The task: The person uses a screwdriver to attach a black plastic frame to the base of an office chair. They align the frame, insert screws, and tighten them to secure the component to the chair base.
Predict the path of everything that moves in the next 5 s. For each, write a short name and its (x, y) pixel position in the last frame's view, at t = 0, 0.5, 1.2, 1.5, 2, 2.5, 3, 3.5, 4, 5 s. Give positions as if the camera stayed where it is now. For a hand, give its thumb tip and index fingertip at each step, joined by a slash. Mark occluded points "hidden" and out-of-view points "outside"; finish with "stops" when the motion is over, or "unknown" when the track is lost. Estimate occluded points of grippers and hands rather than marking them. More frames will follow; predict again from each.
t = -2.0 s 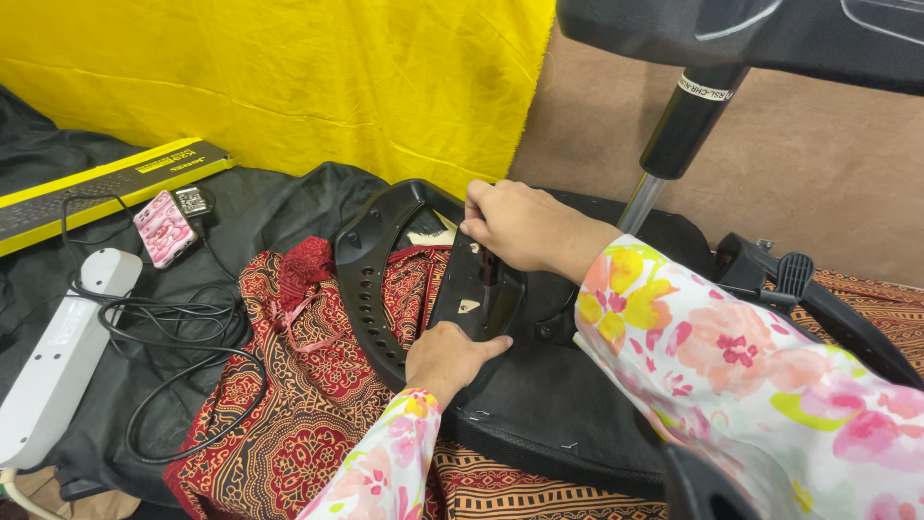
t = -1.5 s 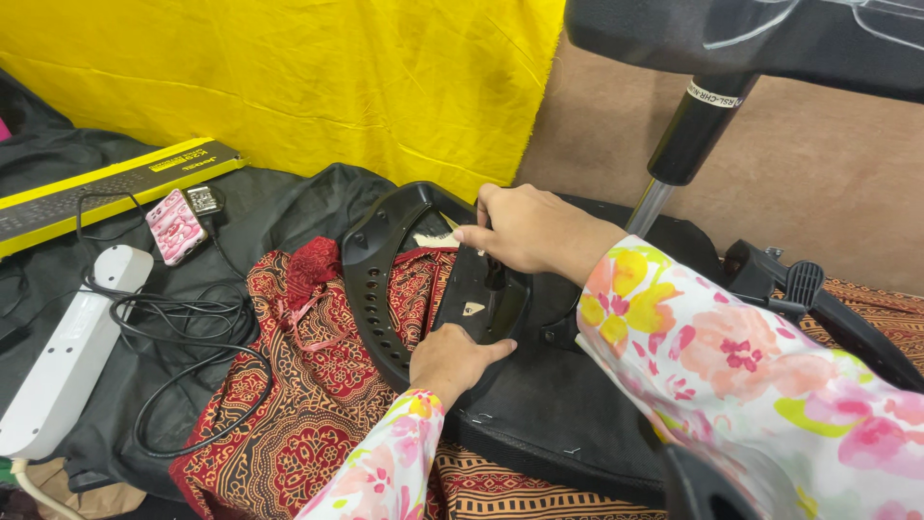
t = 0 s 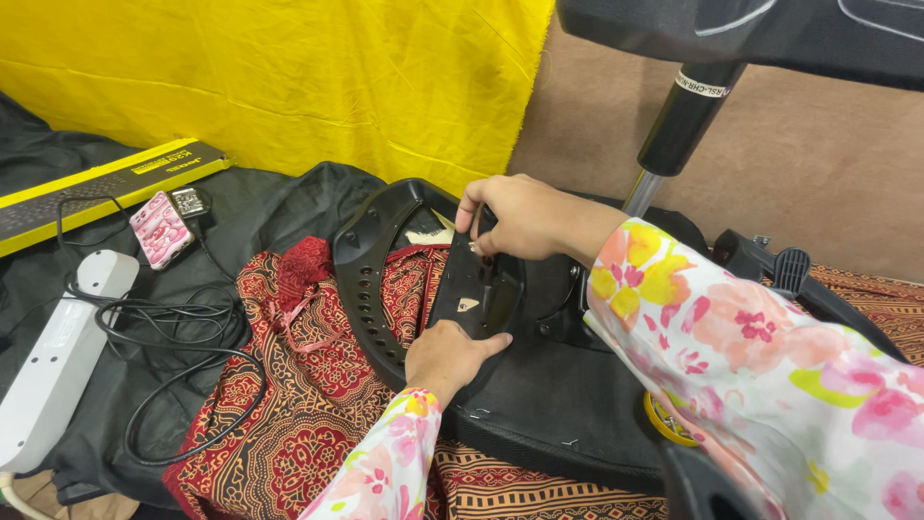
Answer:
right hand: (476, 249)/(468, 228) (473, 243)/(476, 229) (488, 261)/(494, 229) (500, 266)/(500, 236) (497, 267)/(493, 240) (478, 248)/(483, 238) (492, 257)/(496, 233) (495, 258)/(484, 237) (510, 256)/(484, 250) (476, 252)/(476, 229)

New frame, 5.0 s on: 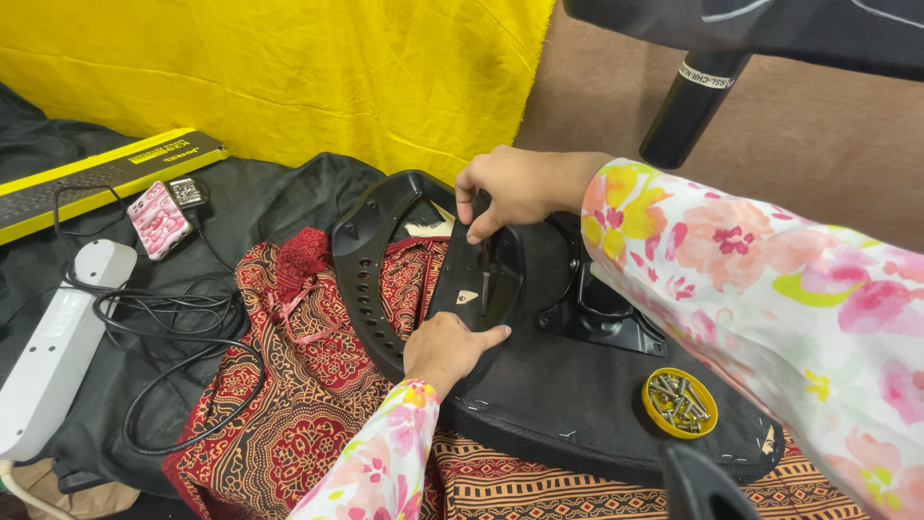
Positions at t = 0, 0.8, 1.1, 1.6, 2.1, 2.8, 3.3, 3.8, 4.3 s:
left hand: (506, 334)/(464, 350) (514, 335)/(446, 313) (506, 339)/(477, 314) (502, 339)/(476, 316) (503, 337)/(475, 318) (504, 340)/(470, 299) (506, 335)/(476, 311) (508, 337)/(476, 317) (484, 295)/(479, 291)
right hand: (475, 244)/(475, 221) (479, 247)/(489, 229) (480, 250)/(487, 232) (452, 230)/(475, 218) (445, 249)/(461, 224) (489, 251)/(473, 225) (491, 247)/(486, 225) (498, 247)/(477, 240) (499, 241)/(469, 244)

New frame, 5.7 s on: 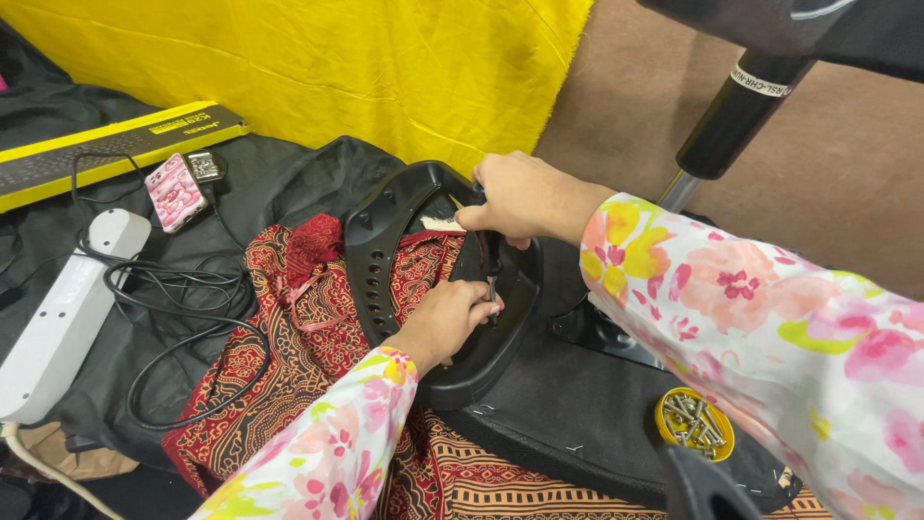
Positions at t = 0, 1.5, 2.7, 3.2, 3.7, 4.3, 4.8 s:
black-handled screwdriver: (489, 251) (495, 239) (572, 233) (612, 341) (620, 341) (642, 302) (614, 273)
black plastic armrest frame: (368, 263) (366, 265) (368, 262) (363, 247) (370, 275) (359, 304) (332, 317)
left hand: (496, 307)/(494, 308) (508, 310)/(485, 313) (410, 328)/(407, 345) (401, 306)/(383, 328) (481, 337)/(436, 357) (514, 370)/(484, 407) (523, 384)/(473, 423)
right hand: (465, 217)/(494, 207) (498, 250)/(470, 224) (578, 228)/(577, 217) (659, 340)/(643, 337) (666, 348)/(652, 338) (654, 279)/(669, 275) (605, 240)/(641, 241)

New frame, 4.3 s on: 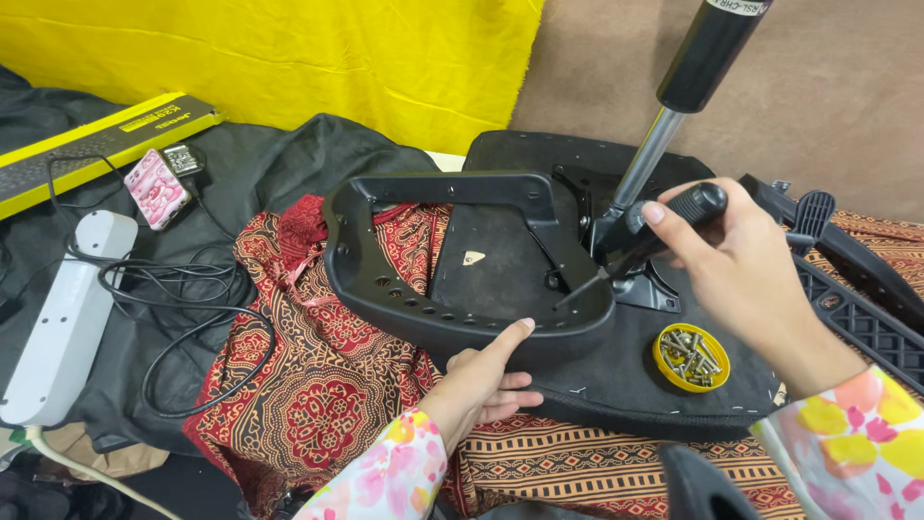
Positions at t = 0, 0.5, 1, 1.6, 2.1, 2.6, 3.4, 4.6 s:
black-handled screwdriver: (644, 240) (614, 213) (588, 254) (569, 271) (561, 278) (552, 300) (560, 328) (551, 318)
black plastic armrest frame: (364, 280) (339, 295) (322, 328) (329, 327) stops
left hand: (524, 325)/(499, 367) (534, 338)/(490, 381) (578, 396)/(530, 335) (565, 416)/(543, 326) (567, 415)/(548, 327) (564, 414)/(536, 339) (564, 416)/(530, 331) (566, 415)/(520, 326)
right hand: (654, 215)/(668, 210) (601, 180)/(637, 177) (570, 231)/(596, 218) (550, 257)/(572, 243) (537, 272)/(562, 251) (548, 330)/(531, 286) (552, 323)/(532, 281) (532, 340)/(533, 288)

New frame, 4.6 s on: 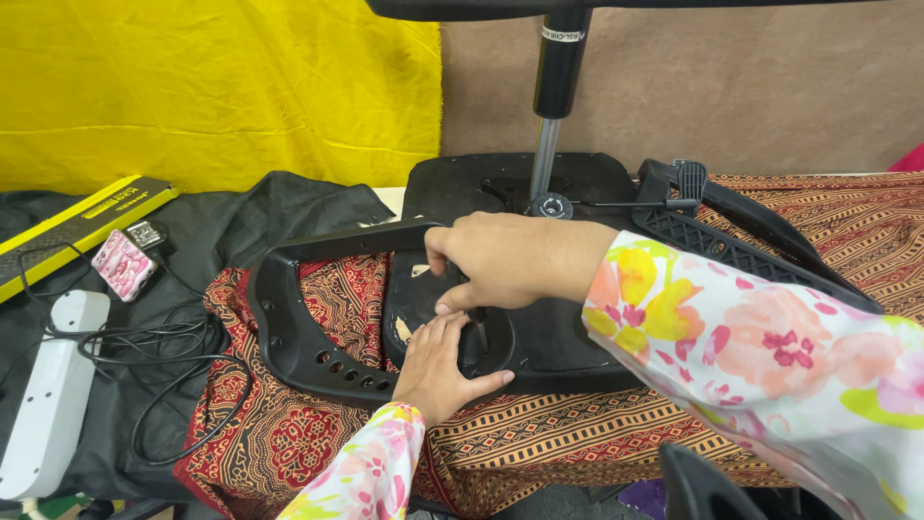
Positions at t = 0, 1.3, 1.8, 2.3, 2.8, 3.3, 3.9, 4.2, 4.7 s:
black-handled screwdriver: (462, 289) (479, 306) (479, 294) (481, 298) (487, 283) (483, 284) (472, 285) stops
left hand: (508, 378)/(462, 314) (505, 376)/(462, 318) (506, 375)/(466, 323) (507, 376)/(467, 325) (503, 375)/(474, 343) (503, 374)/(476, 340) (503, 373)/(475, 338) (503, 373)/(475, 336) (505, 374)/(471, 349)
right hand: (448, 308)/(445, 269) (445, 291)/(461, 262) (446, 276)/(463, 250) (487, 319)/(472, 297) (487, 289)/(479, 268) (481, 290)/(476, 271) (454, 275)/(462, 249) (442, 262)/(462, 234) (469, 298)/(462, 279)

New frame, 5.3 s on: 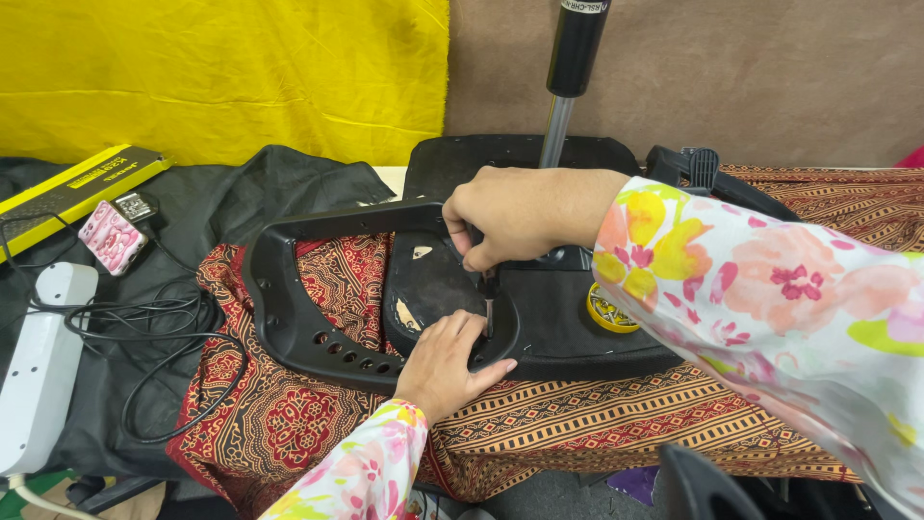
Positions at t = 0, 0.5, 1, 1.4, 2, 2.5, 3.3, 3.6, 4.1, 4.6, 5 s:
right hand: (478, 269)/(477, 250) (473, 292)/(460, 264) (473, 274)/(469, 254) (459, 263)/(488, 235) (448, 263)/(465, 238) (450, 268)/(472, 240) (468, 274)/(459, 257) (447, 285)/(453, 248) (472, 288)/(460, 257) (480, 287)/(451, 258) (456, 277)/(454, 259)

